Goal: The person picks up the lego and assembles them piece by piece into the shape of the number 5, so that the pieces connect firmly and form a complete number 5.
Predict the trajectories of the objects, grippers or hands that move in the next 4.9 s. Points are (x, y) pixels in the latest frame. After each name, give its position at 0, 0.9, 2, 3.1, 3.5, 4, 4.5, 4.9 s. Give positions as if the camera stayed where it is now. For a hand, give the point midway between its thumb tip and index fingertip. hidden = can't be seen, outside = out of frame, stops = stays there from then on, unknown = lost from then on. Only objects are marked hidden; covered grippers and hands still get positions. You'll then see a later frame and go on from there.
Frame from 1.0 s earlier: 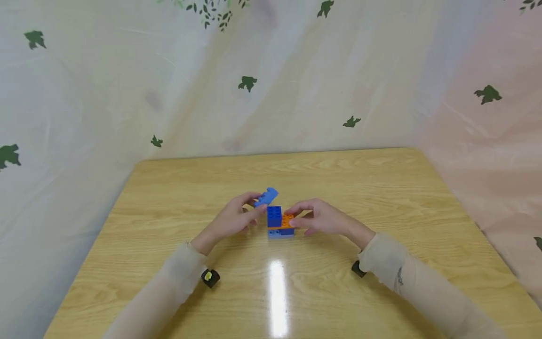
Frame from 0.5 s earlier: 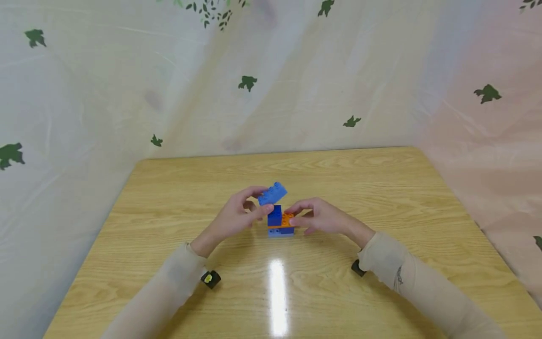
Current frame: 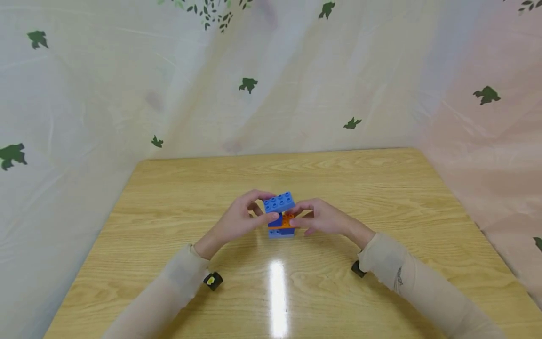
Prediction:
right hand: (290, 220) (290, 219) (289, 219) (289, 219) (290, 219) (290, 210) stops

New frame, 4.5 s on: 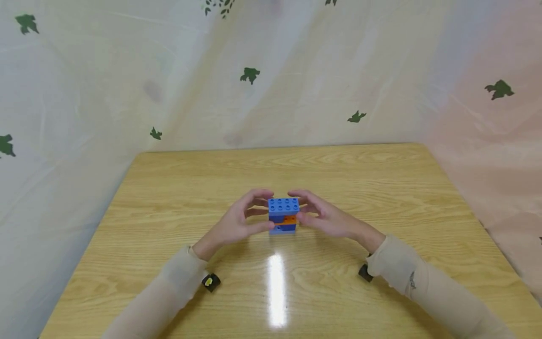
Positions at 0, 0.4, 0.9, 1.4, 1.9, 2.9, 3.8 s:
light blue 2x4 lego brick: (284, 205) (283, 206) (283, 206) (284, 200) (283, 195) stops
left hand: (275, 209) (275, 210) (275, 211) (274, 202) (274, 197) (276, 201) (275, 204)
right hand: (293, 205) (293, 207) (293, 207) (295, 201) (293, 194) (292, 192) (289, 196)

